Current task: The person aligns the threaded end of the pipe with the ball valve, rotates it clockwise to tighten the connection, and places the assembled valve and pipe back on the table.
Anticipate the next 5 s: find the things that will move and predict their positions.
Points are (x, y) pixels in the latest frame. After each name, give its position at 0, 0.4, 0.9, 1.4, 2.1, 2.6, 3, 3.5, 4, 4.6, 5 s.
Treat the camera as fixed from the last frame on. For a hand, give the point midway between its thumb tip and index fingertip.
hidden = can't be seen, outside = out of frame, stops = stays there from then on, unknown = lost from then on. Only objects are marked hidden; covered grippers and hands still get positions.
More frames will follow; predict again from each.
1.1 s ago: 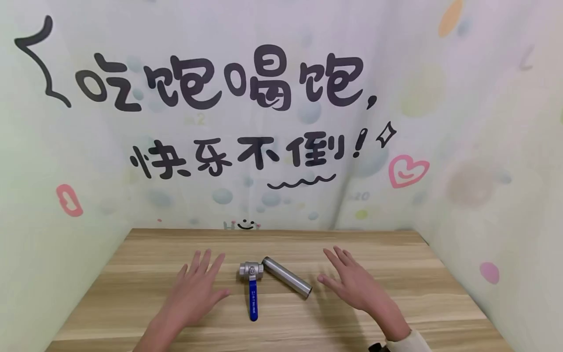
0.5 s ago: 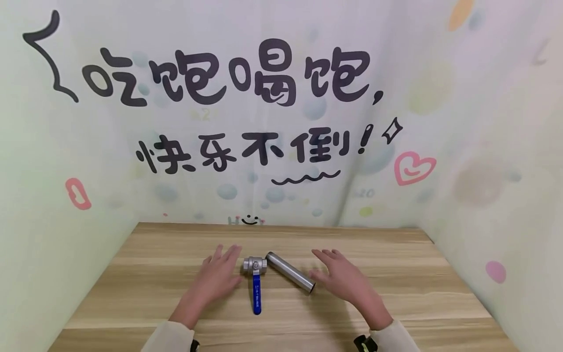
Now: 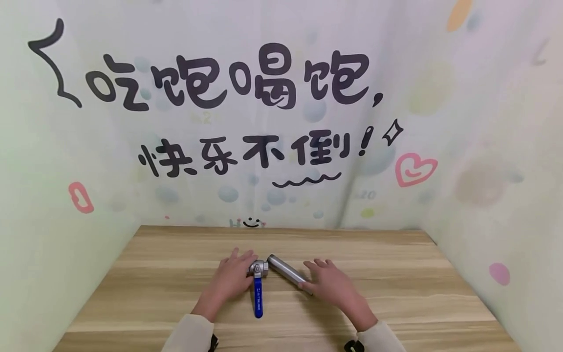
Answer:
ball valve with blue handle: (257, 276) (257, 276) (257, 276) (254, 278) (259, 272) (258, 261) (257, 254) (253, 252) (248, 258) (246, 259) (243, 259)
threaded steel pipe: (291, 275) (291, 274) (291, 274) (291, 273) (292, 267) (296, 260) (299, 249) (297, 243) (292, 251) (290, 252) (288, 253)
left hand: (254, 265) (255, 266) (255, 266) (251, 271) (255, 266) (253, 255) (252, 246) (249, 242) (247, 248) stops
right hand: (301, 273) (300, 282) (301, 287) (303, 283) (300, 271) (302, 256) (308, 245) (311, 240) (306, 246) (303, 248) (300, 250)

